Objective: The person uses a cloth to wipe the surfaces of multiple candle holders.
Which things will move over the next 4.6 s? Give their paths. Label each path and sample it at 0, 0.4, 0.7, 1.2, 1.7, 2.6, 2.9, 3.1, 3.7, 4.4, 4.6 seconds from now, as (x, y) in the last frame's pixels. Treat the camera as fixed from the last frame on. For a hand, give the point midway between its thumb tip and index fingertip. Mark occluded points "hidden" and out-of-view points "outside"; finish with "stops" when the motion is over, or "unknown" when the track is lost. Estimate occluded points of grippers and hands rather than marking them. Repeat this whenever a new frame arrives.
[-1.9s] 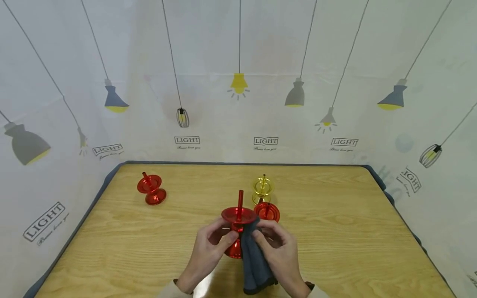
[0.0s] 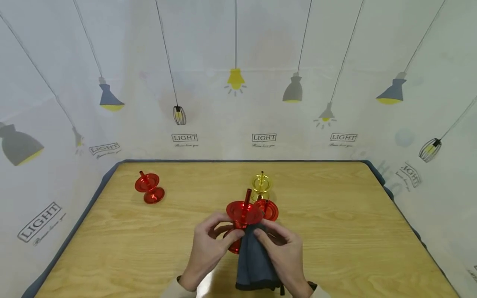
red candle holder: (241, 223) (240, 229) (237, 221) (231, 232) (235, 224) (235, 226) (235, 231) (237, 225) (230, 231) (233, 226) (231, 230)
dark blue-gray cloth: (256, 259) (258, 264) (249, 256) (250, 265) (247, 262) (247, 263) (255, 265) (253, 261) (250, 264) (246, 262) (250, 265)
left hand: (242, 221) (239, 220) (238, 219) (232, 222) (236, 222) (237, 222) (236, 221) stops
right hand: (256, 221) (255, 222) (253, 218) (247, 222) (249, 221) (250, 221) (250, 222) (252, 220) (246, 224) stops

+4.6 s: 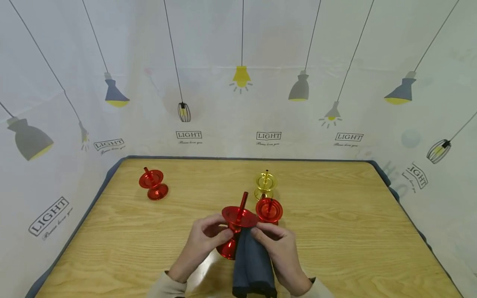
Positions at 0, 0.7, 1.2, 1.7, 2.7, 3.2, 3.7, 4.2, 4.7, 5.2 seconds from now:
red candle holder: (236, 228) (236, 224) (236, 228) (241, 225) (239, 230) (237, 229) (237, 234) (236, 209) (238, 190) (238, 189)
dark blue-gray cloth: (253, 263) (249, 258) (254, 263) (254, 262) (256, 266) (251, 265) (253, 267) (274, 255) (295, 262) (295, 262)
left hand: (237, 221) (239, 222) (237, 221) (242, 222) (239, 225) (240, 227) (241, 228) (238, 202) (239, 186) (239, 187)
right hand: (251, 222) (252, 219) (252, 221) (255, 222) (253, 225) (251, 225) (252, 228) (280, 226) (300, 235) (302, 236)

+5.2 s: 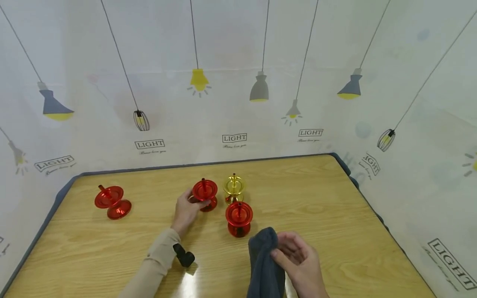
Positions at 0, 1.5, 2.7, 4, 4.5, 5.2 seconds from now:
red candle holder: (113, 203) (136, 207) (203, 255) (215, 250) (210, 257) (210, 252)
dark blue-gray cloth: (265, 264) (247, 275) (237, 269) (239, 263) (235, 273) (233, 267)
left hand: (209, 193) (148, 202) (214, 249) (220, 247) (219, 254) (216, 248)
right hand: (271, 237) (247, 240) (244, 229) (242, 226) (238, 236) (236, 234)

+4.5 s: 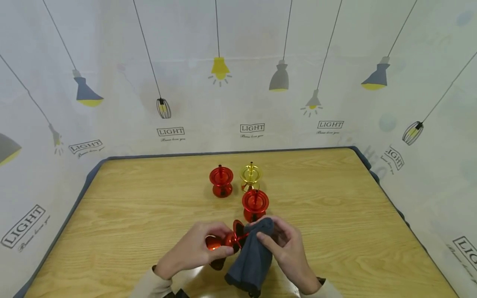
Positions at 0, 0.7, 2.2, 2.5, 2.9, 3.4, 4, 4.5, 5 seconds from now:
red candle holder: (230, 240) (230, 236) (225, 231) (226, 231) (224, 237) (225, 233) (225, 234) (223, 236) (229, 230)
dark blue-gray cloth: (253, 257) (250, 251) (246, 245) (246, 246) (246, 250) (246, 248) stops
left hand: (237, 238) (234, 233) (230, 229) (231, 228) (232, 231) (231, 232) (232, 227) (231, 233) (232, 228)
right hand: (255, 222) (254, 221) (249, 212) (251, 215) (251, 219) (251, 217) (251, 214) (251, 220) (254, 214)

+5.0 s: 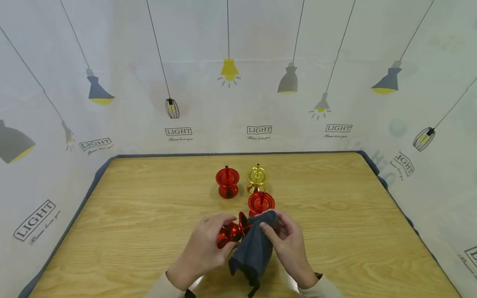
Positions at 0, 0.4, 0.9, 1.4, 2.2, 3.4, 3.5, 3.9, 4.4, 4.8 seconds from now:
red candle holder: (235, 231) (229, 238) (234, 230) (232, 244) (234, 246) (225, 233) (229, 234) (235, 241) (238, 243) (238, 237)
dark blue-gray cloth: (254, 248) (252, 250) (254, 246) (255, 254) (258, 255) (257, 245) (256, 246) (260, 242) (262, 245) (260, 240)
left hand: (238, 229) (237, 234) (238, 227) (239, 235) (241, 240) (229, 227) (232, 228) (240, 233) (242, 231) (243, 231)
right hand: (260, 216) (257, 222) (261, 214) (260, 221) (260, 222) (266, 217) (263, 220) (256, 228) stops

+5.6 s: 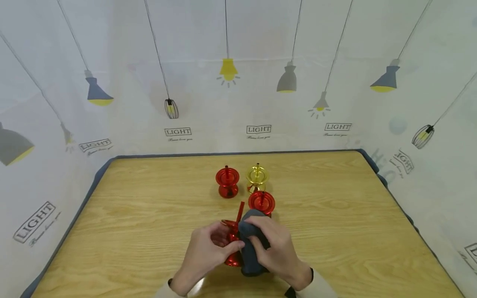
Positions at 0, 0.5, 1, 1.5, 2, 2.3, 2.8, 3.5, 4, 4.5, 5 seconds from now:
left hand: (240, 233) (239, 225) (238, 228) (237, 225) (239, 226) (236, 223) (240, 227) stops
right hand: (247, 222) (255, 214) (246, 216) (250, 212) (247, 214) (252, 211) (247, 215) (250, 215) (252, 212) (247, 215) (253, 213)

